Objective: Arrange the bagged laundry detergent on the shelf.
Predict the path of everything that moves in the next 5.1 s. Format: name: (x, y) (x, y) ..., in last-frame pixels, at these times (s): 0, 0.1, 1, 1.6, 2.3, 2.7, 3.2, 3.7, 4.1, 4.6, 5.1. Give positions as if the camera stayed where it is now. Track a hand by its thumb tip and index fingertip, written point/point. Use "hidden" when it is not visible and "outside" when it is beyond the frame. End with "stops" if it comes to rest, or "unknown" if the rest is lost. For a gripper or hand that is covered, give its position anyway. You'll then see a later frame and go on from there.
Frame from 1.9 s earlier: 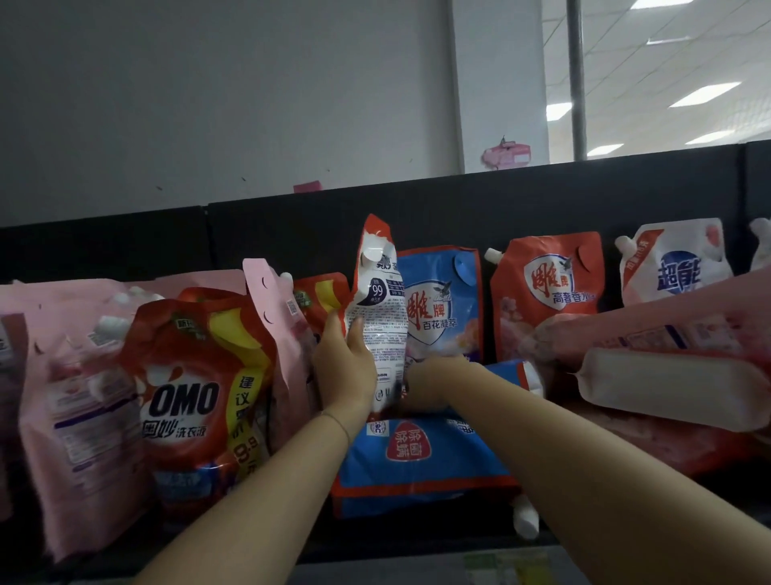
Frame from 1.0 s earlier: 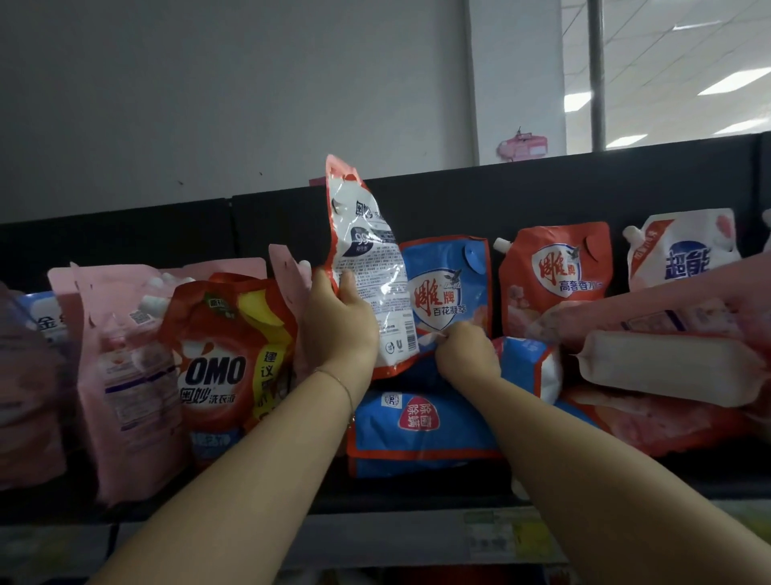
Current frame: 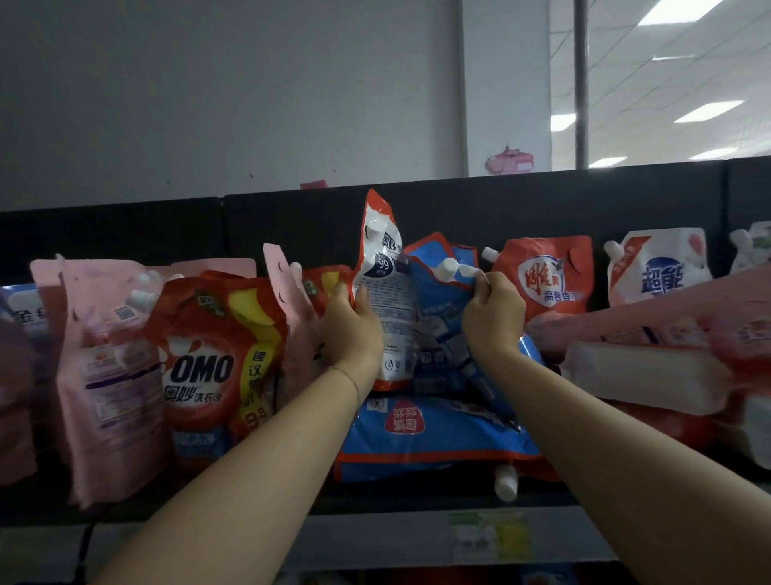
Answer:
small blue detergent pouch: (452, 326) (451, 318) (441, 325) (441, 321) (472, 339) (465, 333) stops
large blue detergent pouch: (434, 434) (434, 434) (434, 434) (436, 421) (380, 353) (366, 353) (348, 354) (354, 358) (358, 356) (365, 355) (365, 355)
red detergent pouch: (644, 432) (644, 432) (644, 432) (644, 432) (644, 432) (644, 432) (644, 432) (644, 432) (644, 432) (630, 440) (587, 440)
left hand: (358, 283)/(364, 295) (366, 287)/(371, 299) (426, 341)/(418, 309) (463, 431)/(471, 416) (326, 322)/(346, 337) (305, 327)/(325, 337) (298, 330)/(309, 339) (302, 336)/(304, 351) (359, 408)/(353, 390) (489, 448)/(484, 429) (461, 452)/(486, 430)
right hand: (487, 274)/(475, 289) (495, 267)/(483, 280) (458, 323)/(480, 301) (460, 354)/(457, 364) (497, 300)/(483, 356) (381, 407)/(406, 361) (349, 429)/(390, 358) (381, 414)/(402, 361) (402, 426)/(410, 397) (491, 446)/(490, 422) (570, 468)/(557, 446)

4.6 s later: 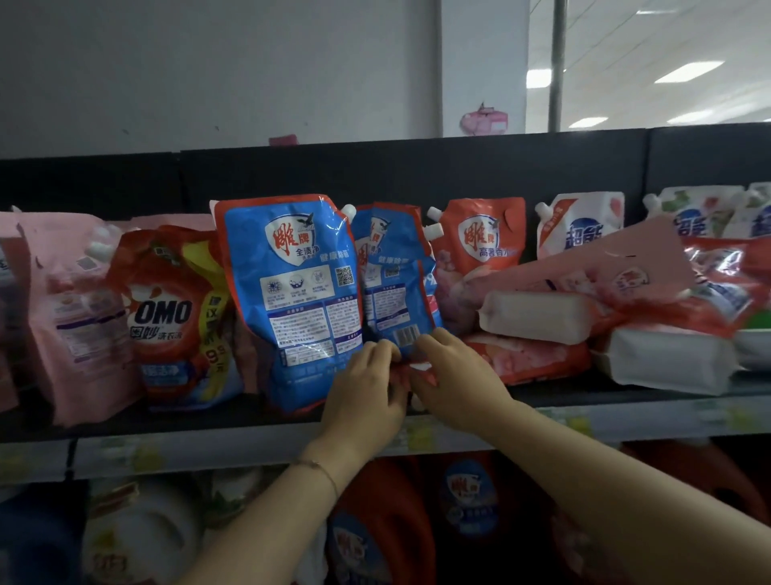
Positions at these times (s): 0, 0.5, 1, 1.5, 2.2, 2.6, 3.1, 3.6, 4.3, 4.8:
red detergent pouch: (512, 362) (485, 367) (473, 371) (494, 355) (462, 327) (421, 299) (392, 301) (400, 299) stops
pink detergent pouch: (584, 271) (584, 271) (584, 271) (584, 271) (584, 271) (584, 271) (584, 271) (584, 271) (594, 299) (604, 286)
left hand: (405, 371)/(403, 357) (391, 378)/(414, 362) (382, 371)/(408, 365) (360, 373)/(376, 360) (418, 338)/(380, 330) (396, 307)/(380, 318) (365, 279)/(348, 276) (387, 318)/(356, 305) (541, 313)/(531, 292) (549, 298)/(538, 317)
right hand: (408, 370)/(411, 353) (469, 385)/(465, 371) (477, 386)/(432, 360) (459, 363)/(434, 348) (485, 293)/(472, 282) (467, 221)/(453, 229) (432, 240)/(441, 233) (443, 295)/(450, 320) (555, 314)/(552, 327) (568, 317)/(573, 331)

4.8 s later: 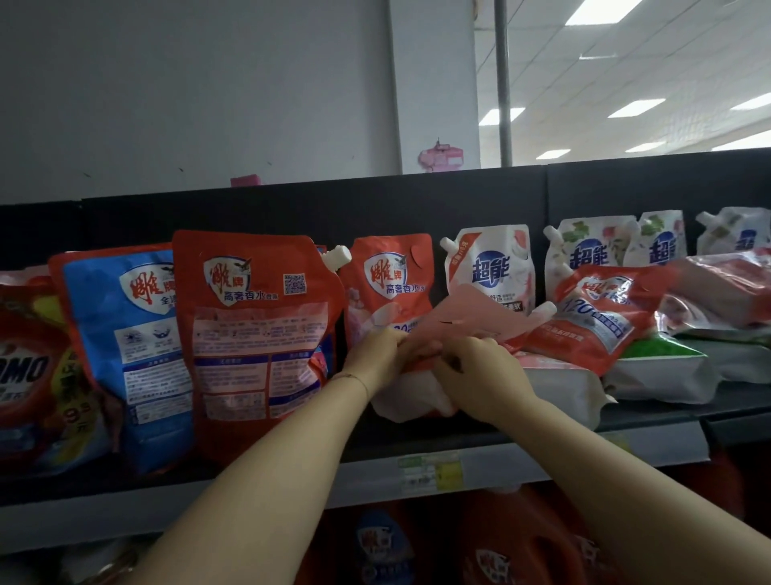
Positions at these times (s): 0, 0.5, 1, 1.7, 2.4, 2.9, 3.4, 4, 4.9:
pink detergent pouch: (464, 323) (418, 300) (385, 304) (412, 300) stops
red detergent pouch: (419, 392) (419, 392) (419, 392) (477, 361) (449, 342) (389, 309) (374, 319) (388, 329) (422, 322)
white and pink detergent pouch: (557, 388) (557, 388) (557, 388) (557, 388) (557, 388) (557, 388) (557, 388) (557, 388) (528, 392)
left hand: (428, 336)/(423, 355) (384, 284)/(372, 311) (352, 325)/(336, 328) (498, 376)/(470, 351) (417, 381)/(418, 334) (393, 367)/(367, 345) (402, 420)/(370, 368) (428, 411)/(420, 392) (483, 363)/(478, 371)
right hand: (437, 356)/(445, 370) (432, 354)/(454, 371) (430, 353)/(447, 366) (486, 339)/(502, 339) (441, 305)/(443, 330) (356, 331)/(359, 327) (340, 364)/(344, 357) (430, 378)/(440, 378) (510, 346)/(497, 333)

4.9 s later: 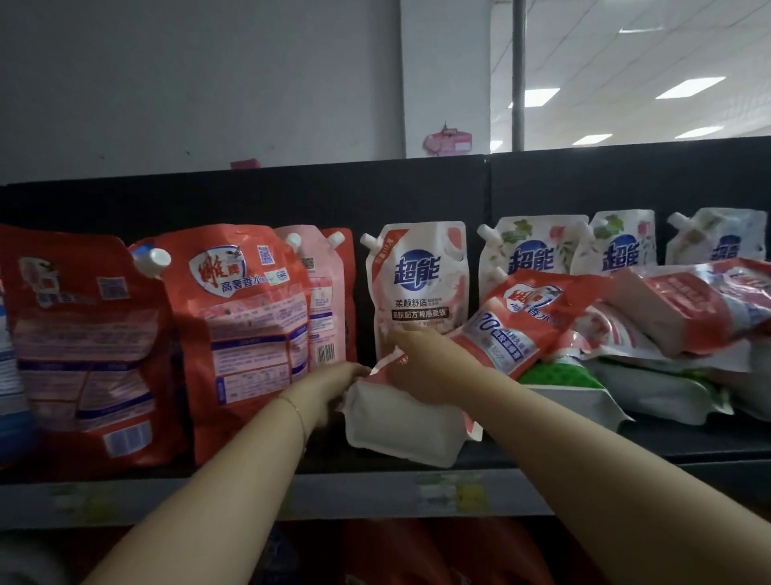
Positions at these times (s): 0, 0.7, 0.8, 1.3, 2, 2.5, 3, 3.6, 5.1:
white and pink detergent pouch: (407, 413) (398, 418) (397, 419) (396, 401) (372, 306) (343, 319) (343, 325) stops
red detergent pouch marked 120: (518, 323) (518, 323) (518, 323) (518, 323) (518, 323) (518, 323) (528, 322) (512, 320) (481, 324)
left hand: (374, 375)/(372, 383) (385, 363)/(378, 373) (384, 355)/(382, 372) (386, 346)/(376, 354) (341, 279)/(341, 282) (322, 352)/(298, 304) (493, 407)/(459, 344) (498, 396)/(473, 335) (470, 377)/(443, 339)
right hand: (388, 361)/(383, 344) (385, 378)/(384, 378) (385, 382)/(385, 380) (393, 378)/(383, 366) (365, 387)/(346, 325) (360, 398)/(350, 363) (451, 333)/(460, 335) (469, 344)/(482, 367) (462, 345)/(471, 365)

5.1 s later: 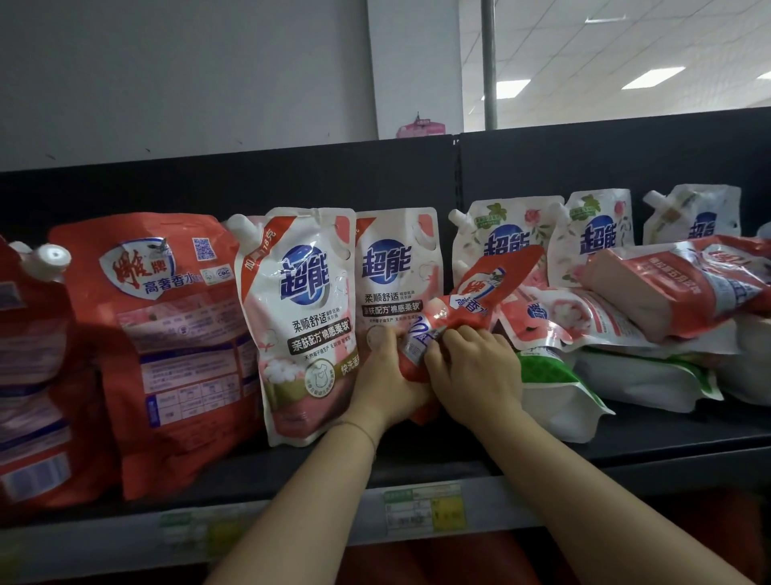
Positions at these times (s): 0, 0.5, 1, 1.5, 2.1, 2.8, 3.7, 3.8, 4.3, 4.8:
red detergent pouch marked 120: (452, 316) (404, 316) (398, 311) (399, 312) (410, 304) stops
white and green floral detergent pouch: (557, 396) (557, 396) (557, 396) (557, 396) (537, 392) (520, 391) (475, 303) (469, 306) (467, 308) (487, 307)
white and pink detergent pouch: (584, 321) (584, 321) (584, 321) (584, 321) (584, 321) (584, 321) (584, 321) (584, 321) (584, 321) outside
left hand: (445, 375)/(415, 335) (413, 348)/(378, 323) (430, 360)/(391, 304) (409, 350)/(389, 281) (475, 360)/(468, 352) (487, 331)/(483, 353) (430, 285)/(443, 329) (427, 292)/(439, 335) (436, 311)/(430, 327) (572, 357)/(570, 333)
right hand: (435, 340)/(446, 361) (421, 349)/(438, 353) (418, 353)/(416, 304) (406, 354)/(400, 316) (488, 384)/(472, 351) (521, 414)/(493, 354) (472, 417)/(452, 358) (466, 422)/(445, 362) (471, 398)/(457, 376) (577, 342)/(558, 326)

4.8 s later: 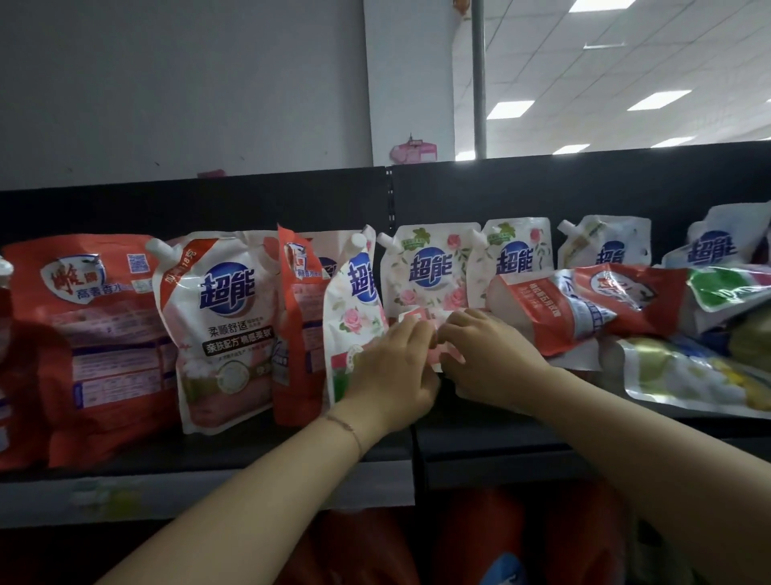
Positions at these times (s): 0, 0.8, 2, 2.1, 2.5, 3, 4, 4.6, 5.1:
white and pink detergent pouch: (482, 338) (468, 341) (431, 329) (427, 332) (428, 327) (410, 316) (421, 329) (420, 320) (420, 320)
left hand: (432, 365)/(433, 344) (495, 347)/(477, 312) unknown
right hand: (440, 352)/(433, 338) (483, 336)/(474, 307) (468, 362)/(467, 287) (466, 347)/(466, 290) (477, 309)/(475, 268) (499, 322)/(455, 268) (407, 283)/(410, 313) (423, 374)/(425, 360) (439, 380)/(446, 378)

